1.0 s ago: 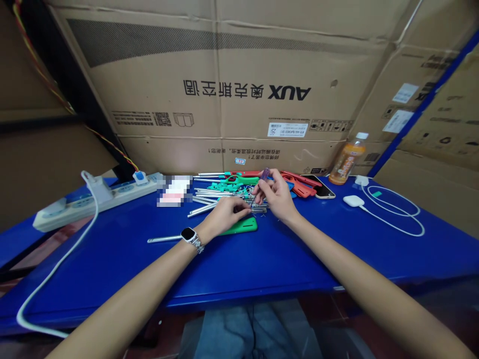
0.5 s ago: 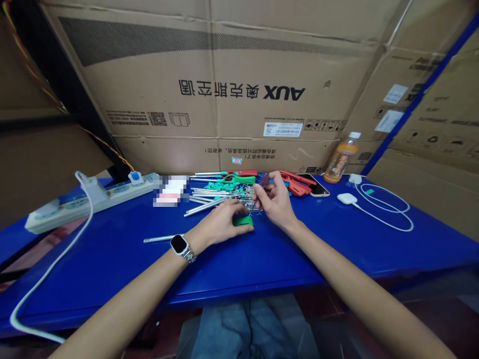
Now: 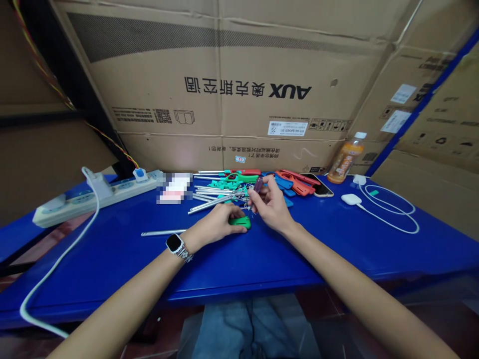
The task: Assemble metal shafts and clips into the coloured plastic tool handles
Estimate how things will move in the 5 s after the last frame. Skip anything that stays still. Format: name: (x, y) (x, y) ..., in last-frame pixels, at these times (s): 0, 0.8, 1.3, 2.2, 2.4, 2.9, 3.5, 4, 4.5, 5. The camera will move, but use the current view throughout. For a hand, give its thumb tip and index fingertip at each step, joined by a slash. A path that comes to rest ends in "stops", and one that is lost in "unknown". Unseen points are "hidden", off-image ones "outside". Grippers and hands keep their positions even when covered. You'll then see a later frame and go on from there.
left hand: (249, 230)/(247, 222) (250, 185)/(246, 181) (255, 181)/(255, 183) (260, 181)/(256, 183) (258, 183)/(263, 187) (259, 182)/(262, 187) (255, 182)/(264, 184) (260, 183)/(252, 186) (260, 183)/(256, 184) (241, 212)/(244, 205)
right hand: (248, 192)/(256, 191) (243, 197)/(248, 197) (249, 192)/(245, 195) (244, 195)/(249, 191) (249, 195)/(244, 195) (248, 195)/(245, 195) (251, 194)/(246, 196) (243, 197)/(252, 197) stops

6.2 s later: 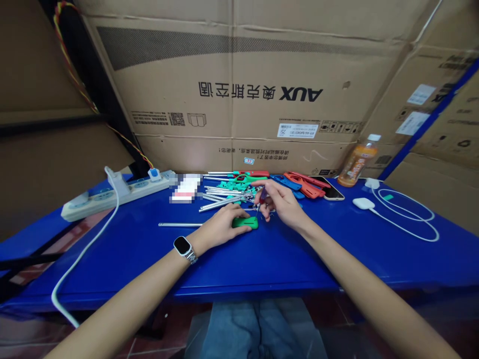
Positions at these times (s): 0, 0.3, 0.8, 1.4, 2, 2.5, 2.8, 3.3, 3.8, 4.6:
green long-nozzle lighter: (232, 223) (231, 223) (229, 223) (232, 225) (231, 217) (237, 212) (246, 185) (203, 195) (216, 191) (228, 199)
small clear-handled screwdriver: (258, 203) (259, 203) (256, 202) (264, 199) (269, 224) (247, 252) stops
left hand: (254, 229)/(252, 220) (254, 228)/(255, 221) (253, 227)/(254, 219) (252, 228)/(254, 219) (239, 224)/(244, 213) (240, 221)/(248, 214) (224, 175)/(221, 173) (224, 180)/(221, 186) (223, 195)/(217, 202) (232, 202)/(226, 209)
right hand: (264, 184)/(250, 187) (262, 186)/(257, 191) (265, 182)/(256, 186) (256, 186)/(273, 189) (253, 210)/(257, 210) (245, 208)/(246, 217) (253, 193)/(256, 205) (236, 189)/(238, 193) (234, 179)/(237, 179) (272, 175)/(275, 184)

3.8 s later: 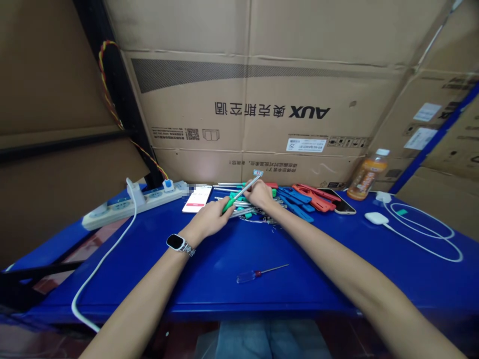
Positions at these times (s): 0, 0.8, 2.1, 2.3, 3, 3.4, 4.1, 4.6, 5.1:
green long-nozzle lighter: (231, 202) (240, 211) (245, 216) (247, 216) (248, 214) (248, 215) (253, 211) (250, 199) (253, 184)
left hand: (235, 206)/(230, 212) (245, 214)/(239, 221) (248, 219)/(242, 222) (251, 218)/(244, 221) (255, 225)/(250, 212) (252, 224)/(256, 211) (254, 224)/(245, 220) (250, 205)/(250, 204) (254, 197)/(253, 203)
right hand: (244, 190)/(247, 190) (285, 188)/(287, 196) (282, 193)/(275, 202) (275, 194)/(278, 196) (259, 211)/(257, 209) (252, 212)/(256, 216) (263, 194)/(269, 203) (250, 216)/(251, 216) (263, 199)/(254, 185)

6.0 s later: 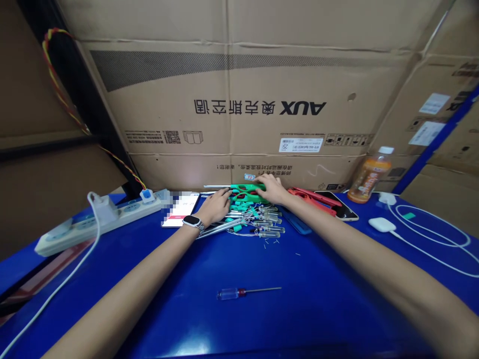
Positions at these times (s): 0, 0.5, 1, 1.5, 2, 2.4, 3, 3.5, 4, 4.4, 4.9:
blue plastic handle half: hidden hidden hidden (292, 220) (296, 223) (278, 243) (233, 260) (233, 260) (237, 239) (240, 257) (240, 257)
blue plastic handle half: hidden hidden hidden hidden (294, 211) (274, 211) (244, 230) (233, 215) (265, 213) (248, 211) (251, 214)
left hand: (229, 200)/(233, 192) (244, 205)/(246, 204) (280, 215)/(280, 214) (275, 214)/(277, 203) (281, 221)/(281, 223) (265, 234)/(263, 237) (231, 239)/(230, 234) (218, 227)/(221, 210) (223, 245)/(228, 231) (231, 248)/(231, 243) (233, 226)/(232, 226)
right hand: (256, 190)/(252, 183) (268, 201)/(262, 198) (290, 225)/(295, 216) (303, 222)/(300, 217) (288, 229)/(292, 223) (290, 227)/(286, 219) (254, 227)/(260, 229) (246, 247)/(247, 236) (263, 216)/(266, 212) (249, 215)/(251, 206) (263, 238)/(263, 231)

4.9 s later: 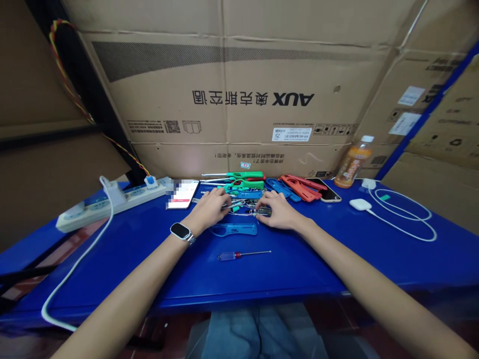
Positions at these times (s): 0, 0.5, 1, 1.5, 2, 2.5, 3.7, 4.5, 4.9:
metal shaft with wired igniter: (232, 204) (231, 206) (230, 210) (233, 208) (234, 209) (232, 204) (231, 206) (219, 210) (215, 209)
left hand: (230, 207)/(229, 207) (227, 200)/(236, 193) (227, 195)/(234, 190) (229, 209)/(239, 197) (237, 206)/(237, 199) (232, 207)/(235, 199) (234, 208)/(235, 205) (231, 196)/(230, 207) (227, 201)/(227, 206)
right hand: (257, 217)/(257, 211) (255, 210)/(255, 205) (256, 205)/(252, 200) (251, 204)/(249, 203) (247, 208)/(248, 208) (246, 204)/(242, 205) (242, 205)/(246, 205) (245, 208)/(242, 200) (247, 200)/(239, 197)

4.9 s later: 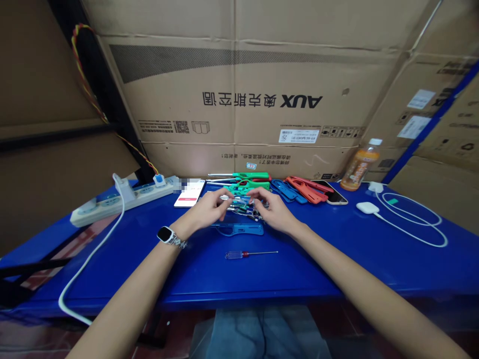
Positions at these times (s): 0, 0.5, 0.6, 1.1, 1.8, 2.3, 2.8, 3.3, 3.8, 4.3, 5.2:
metal shaft with wired igniter: (223, 208) (222, 211) (222, 212) (221, 214) (227, 224) (228, 226) (228, 226) (228, 225) (228, 225) (229, 225) (232, 226)
left hand: (234, 200)/(235, 205) (234, 204)/(229, 209) (233, 201)/(228, 208) (231, 210)/(227, 214) (236, 230)/(240, 231) (233, 230)/(236, 233) (232, 230)/(234, 234) (231, 231)/(231, 235) (229, 232)/(230, 235) (232, 231)/(235, 235) (236, 237)/(239, 237)
right hand: (255, 200)/(246, 197) (249, 209)/(242, 206) (249, 210)/(244, 207) (243, 222)/(240, 221) (241, 232)/(240, 233) (246, 230)/(241, 233) (248, 234)/(240, 235) (247, 233)/(239, 234) (249, 234)/(239, 234) (254, 232)/(240, 229) (244, 217)/(244, 215)

